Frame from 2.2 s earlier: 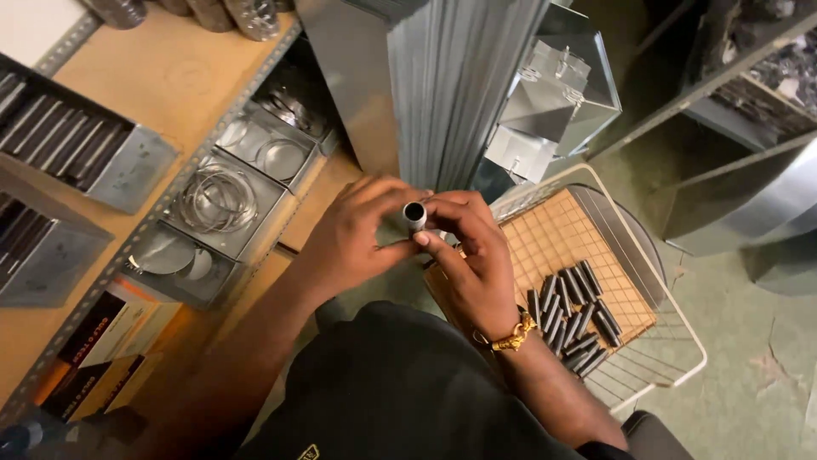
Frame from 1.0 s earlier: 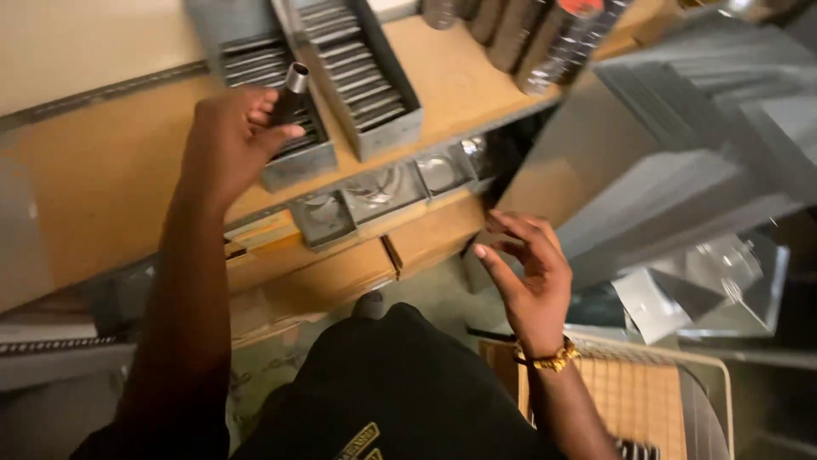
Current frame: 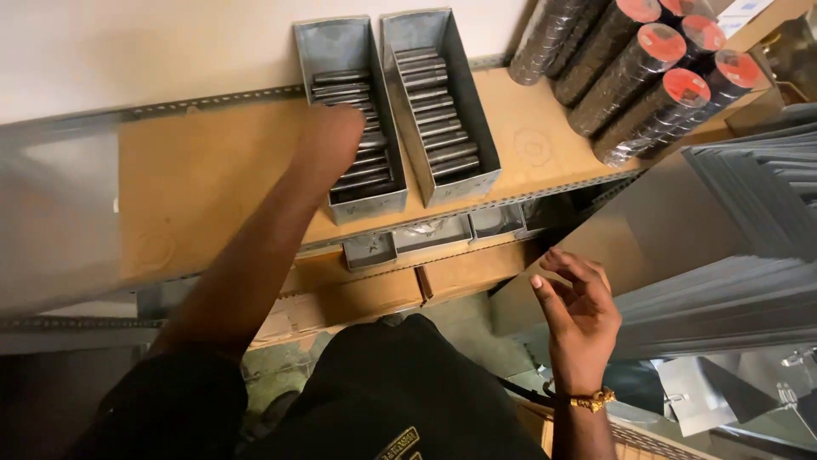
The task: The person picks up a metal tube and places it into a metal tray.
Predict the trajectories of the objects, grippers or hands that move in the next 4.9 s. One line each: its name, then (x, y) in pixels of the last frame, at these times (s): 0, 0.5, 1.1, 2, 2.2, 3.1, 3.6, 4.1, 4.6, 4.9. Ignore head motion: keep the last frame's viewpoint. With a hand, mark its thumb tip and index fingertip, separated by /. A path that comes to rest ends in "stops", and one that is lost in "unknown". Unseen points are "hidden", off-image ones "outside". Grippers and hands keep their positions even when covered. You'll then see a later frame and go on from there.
short dark metal tube: hidden hidden outside (552, 457) outside (516, 308) (364, 134) hidden hidden hidden
left hand: (328, 138)/(342, 146) (359, 154)/(359, 140) (571, 342)/(571, 330) outside outside (517, 330)/(530, 311) (369, 148)/(370, 115) (337, 156)/(347, 151) (355, 155)/(364, 147) (472, 236)/(479, 213)
right hand: (537, 281)/(554, 262) (579, 329)/(597, 314) outside outside outside (565, 392)/(579, 355) (524, 311)/(537, 279) (498, 257)/(508, 228) (522, 269)/(533, 243) (587, 350)/(602, 330)

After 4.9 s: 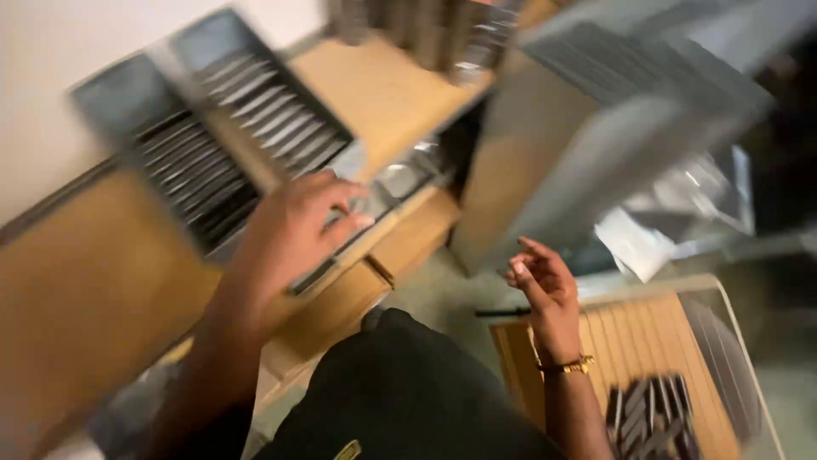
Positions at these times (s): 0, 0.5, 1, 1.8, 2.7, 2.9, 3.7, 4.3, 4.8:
short dark metal tube: hidden (565, 379) (549, 372) (575, 357) (342, 276) (208, 193) hidden hidden hidden
left hand: (360, 222)/(357, 197) (564, 357)/(577, 340) (593, 398)/(608, 380) (600, 422)/(611, 398) (363, 291)/(359, 269) (236, 206)/(215, 179) (213, 207)/(229, 196) (452, 279)/(447, 269) (606, 417)/(608, 410)
right hand: (518, 266)/(524, 241) (583, 367)/(587, 359) (543, 373)/(549, 373) (569, 366)/(568, 361) (488, 331)/(487, 292) (474, 294)/(471, 263) (437, 229)/(437, 205) (539, 325)/(541, 315) (590, 448)/(593, 443)

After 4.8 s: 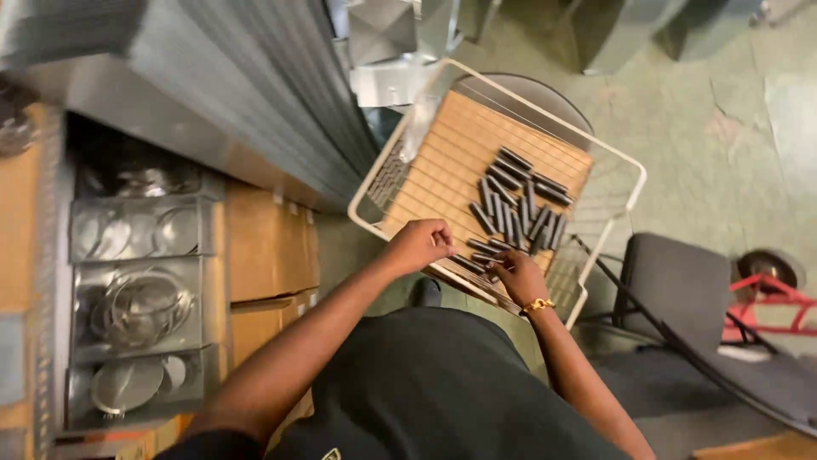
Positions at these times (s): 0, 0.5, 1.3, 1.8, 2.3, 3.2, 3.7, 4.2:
thick dark metal tube: hidden (510, 267) (499, 257) (438, 229) (148, 310) outside hidden hidden
left hand: (453, 251)/(451, 245) (497, 270)/(491, 262) (513, 260)/(498, 267) (466, 243)/(455, 242) (149, 298)/(152, 288) outside outside (38, 301)/outside
right hand: (489, 267)/(492, 259) (511, 281)/(517, 287) (513, 282)/(518, 287) (465, 254)/(471, 250) (303, 269)/(299, 257) outside (9, 380)/outside (210, 309)/(211, 295)

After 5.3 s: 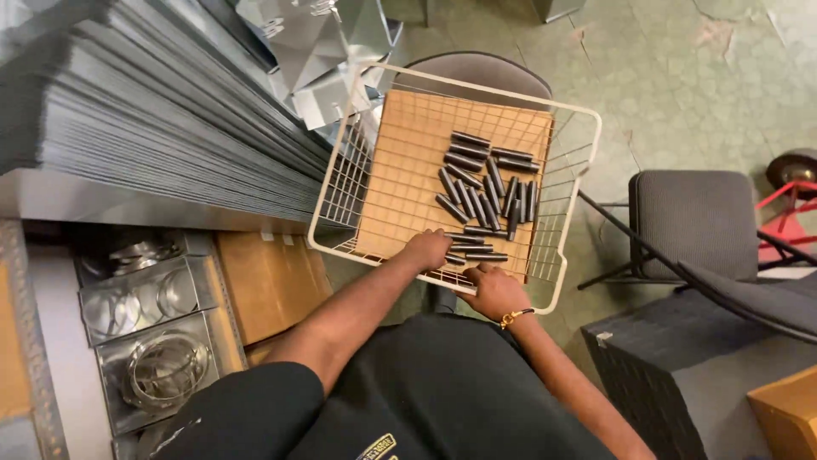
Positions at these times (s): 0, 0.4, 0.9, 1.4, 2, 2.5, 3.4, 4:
short dark metal tube: (449, 258) (450, 258) (428, 237) (276, 290) outside outside hidden hidden
left hand: (445, 261)/(448, 249) (443, 259)/(445, 247) (423, 243)/(424, 236) (283, 303)/(273, 280) outside outside outside (229, 367)/(215, 358)
right hand: (456, 294)/(465, 277) (461, 296)/(465, 278) (454, 296)/(464, 278) (357, 289)/(354, 251) (199, 380)/(169, 351) (139, 413)/(116, 386) (189, 369)/(168, 343) (374, 272)/(385, 261)

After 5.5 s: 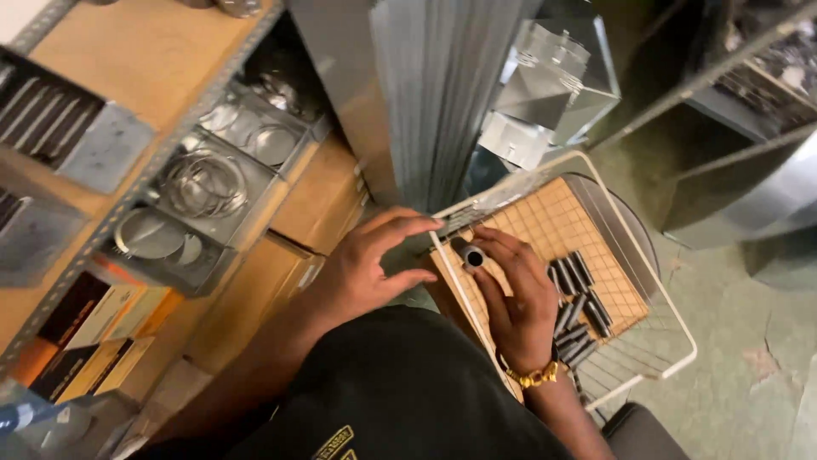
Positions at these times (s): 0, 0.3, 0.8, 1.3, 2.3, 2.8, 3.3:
short dark metal tube: (468, 253) (357, 235) (147, 219) (4, 212) outside outside hidden
left hand: (432, 274)/(441, 223) (357, 247)/(352, 220) (147, 238)/(160, 209) (10, 232)/(14, 204) outside outside outside/(7, 246)
right hand: (469, 263)/(476, 241) (361, 244)/(358, 223) (210, 228)/(206, 209) (125, 219)/(120, 198) (218, 220)/(221, 202) (190, 230)/(194, 215) (199, 241)/(200, 225)

